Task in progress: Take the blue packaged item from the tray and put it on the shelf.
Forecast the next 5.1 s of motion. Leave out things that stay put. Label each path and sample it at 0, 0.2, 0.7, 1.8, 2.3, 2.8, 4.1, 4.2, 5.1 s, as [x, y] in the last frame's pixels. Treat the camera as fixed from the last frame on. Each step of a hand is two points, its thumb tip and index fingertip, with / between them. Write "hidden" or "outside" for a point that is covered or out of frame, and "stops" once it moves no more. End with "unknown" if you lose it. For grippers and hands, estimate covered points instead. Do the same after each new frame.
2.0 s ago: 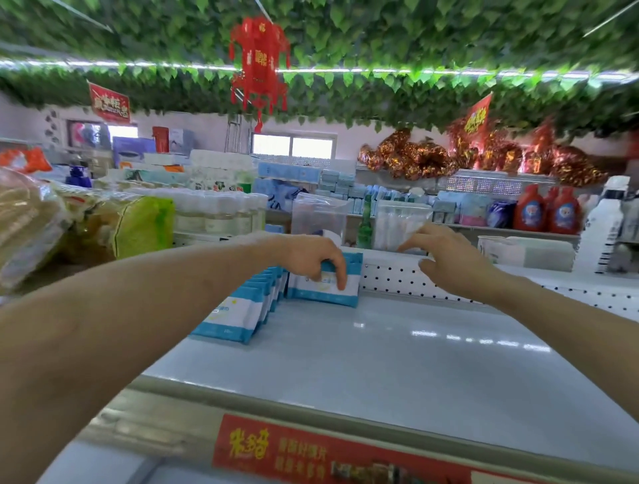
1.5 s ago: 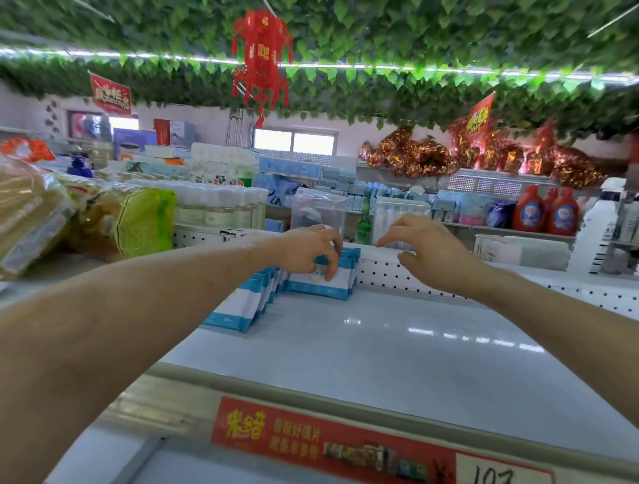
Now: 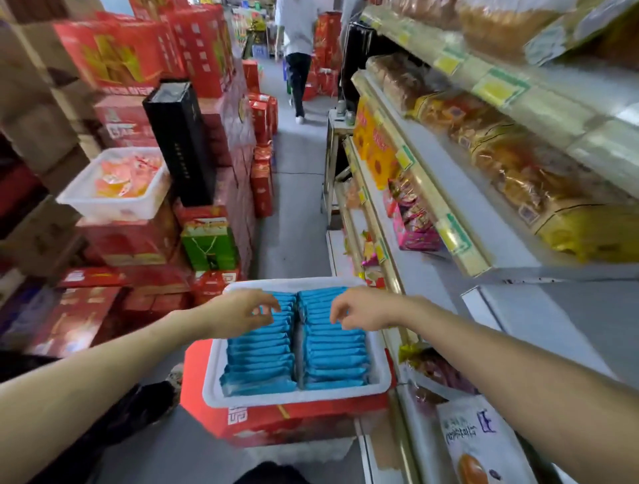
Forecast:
blue and white wipes packet: hidden hidden hidden [268, 348] [265, 283] [340, 60] outside hidden outside
blue and white wipes packet: hidden hidden hidden [328, 342] [345, 296] [458, 63] outside outside hidden
left hand: [269, 318]/[276, 313] [261, 357]/[272, 348] [259, 349]/[273, 346] [262, 349]/[275, 351] [264, 278]/[287, 281] [342, 48]/[376, 42] unknown
right hand: [344, 322]/[334, 322] [345, 347]/[330, 345] [343, 341]/[330, 345] [341, 341]/[330, 345] [356, 291]/[330, 292] [474, 53]/[426, 46] outside outside unknown

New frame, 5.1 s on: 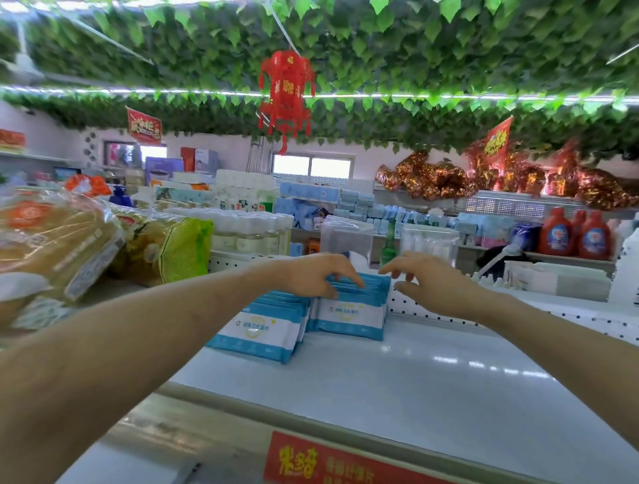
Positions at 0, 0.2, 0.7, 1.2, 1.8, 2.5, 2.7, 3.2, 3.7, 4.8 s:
blue and white wipes packet: hidden hidden hidden hidden hidden hidden hidden outside outside [366, 322]
left hand: [335, 294]/[361, 287] [281, 270]/[298, 258] outside unknown
right hand: [394, 283]/[379, 273] [333, 272]/[319, 262] outside outside outside outside outside outside outside [387, 308]/[347, 309]

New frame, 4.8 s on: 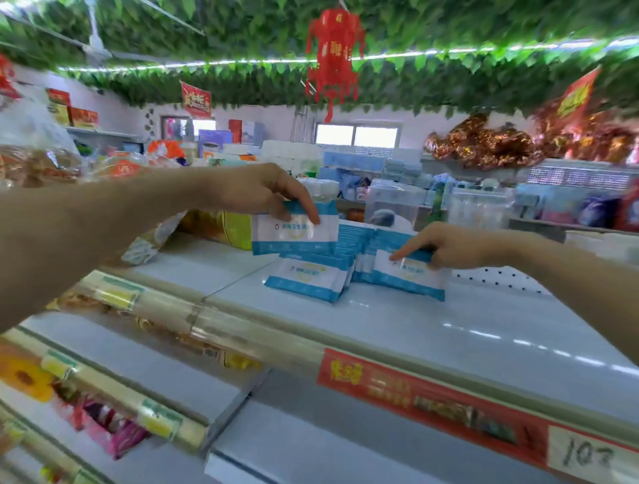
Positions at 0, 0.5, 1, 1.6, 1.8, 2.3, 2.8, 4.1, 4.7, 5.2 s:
blue and white wipes packet: [295, 229] [322, 221] [400, 253] [389, 274] [387, 281] stops
blue and white wipes packet: [409, 271] [390, 271] [389, 283] hidden hidden hidden hidden hidden hidden hidden
blue and white wipes packet: hidden hidden hidden hidden hidden hidden hidden outside outside [74, 239]
blue and white wipes packet: hidden hidden hidden hidden hidden hidden hidden outside outside [208, 222]
left hand: [288, 212]/[318, 217] [314, 206]/[342, 210] [395, 244]/[419, 247] [380, 269]/[404, 272] [361, 254]/[384, 256] [110, 252]/[139, 244] outside outside outside [48, 236]/[102, 213]
right hand: [430, 263]/[390, 262] [397, 265]/[368, 261] [458, 248]/[436, 229] [450, 242]/[428, 233] [411, 236]/[389, 229] [187, 250]/[166, 248] outside outside [13, 463]/outside [228, 211]/[177, 210]

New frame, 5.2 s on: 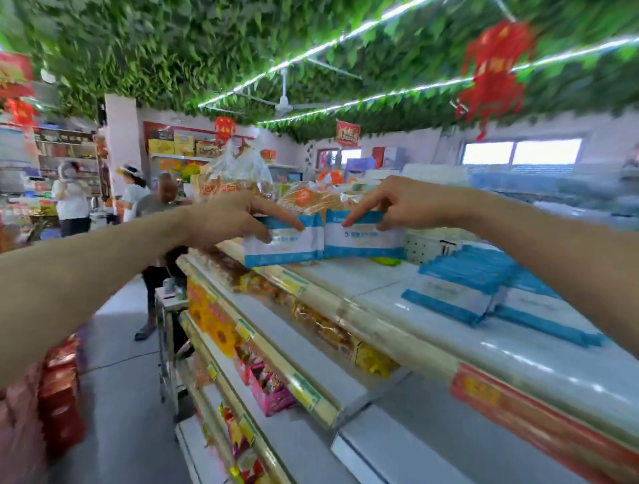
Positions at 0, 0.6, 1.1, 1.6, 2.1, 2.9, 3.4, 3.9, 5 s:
blue and white wipes packet: [285, 239] [480, 257] [463, 258] [535, 305] [536, 315] [536, 319] hidden hidden hidden
blue and white wipes packet: [364, 234] [585, 301] [545, 313] hidden hidden hidden hidden hidden hidden
left hand: [270, 236]/[299, 223] [464, 255]/[501, 246] [451, 255]/[486, 248] [520, 293]/[567, 293] [520, 308]/[569, 312] [397, 268]/[419, 255] [182, 306]/[197, 287] outside outside
right hand: [380, 227]/[345, 224] [615, 296]/[558, 282] [561, 308]/[522, 291] [620, 290]/[596, 264] [630, 286]/[605, 266] [456, 255]/[442, 245] [247, 296]/[239, 293] outside outside

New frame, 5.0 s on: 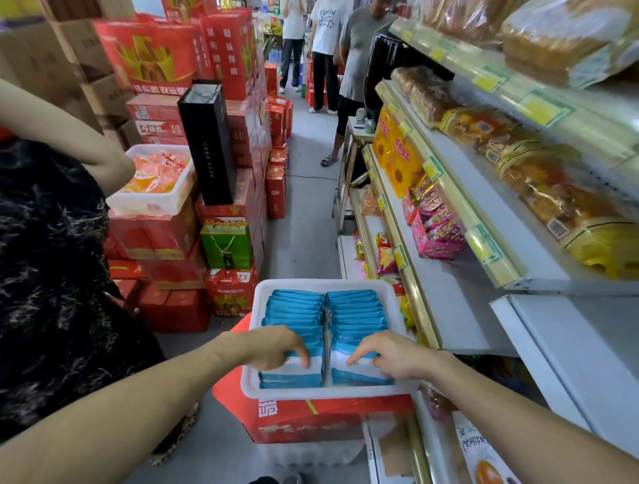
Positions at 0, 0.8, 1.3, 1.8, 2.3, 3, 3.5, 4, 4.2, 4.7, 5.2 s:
blue and white wipes packet: [292, 365] [507, 54] outside outside hidden hidden hidden hidden hidden hidden hidden
blue and white wipes packet: [361, 364] outside outside outside outside stops
left hand: [277, 349]/[306, 365] [495, 53]/[546, 68] outside outside unknown
right hand: [375, 358]/[350, 361] outside/[634, 74] outside outside unknown

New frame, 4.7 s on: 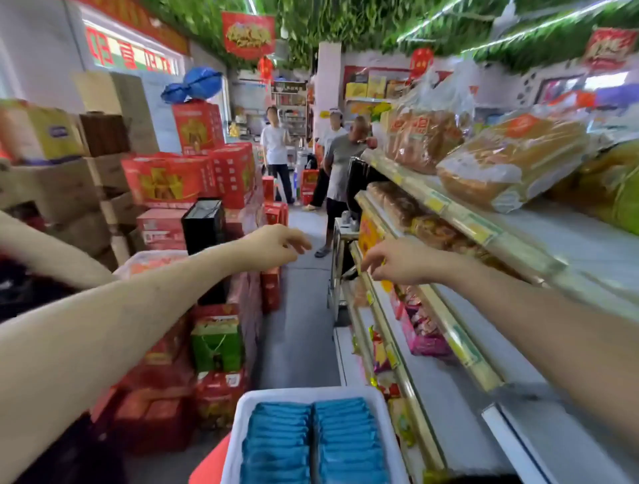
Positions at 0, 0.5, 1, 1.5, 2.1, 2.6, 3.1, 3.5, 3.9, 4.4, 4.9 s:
blue and white wipes packet: hidden outside outside [286, 409] [436, 169] outside outside outside hidden hidden hidden
blue and white wipes packet: hidden outside outside [355, 414] [545, 181] hidden hidden hidden hidden hidden hidden
left hand: [289, 258]/[308, 253] outside outside [284, 401]/[309, 405] [432, 160]/[462, 162] outside outside unknown
right hand: [375, 273]/[363, 272] outside/[342, 483] outside [369, 404]/[341, 410] [558, 178]/[515, 176] unknown

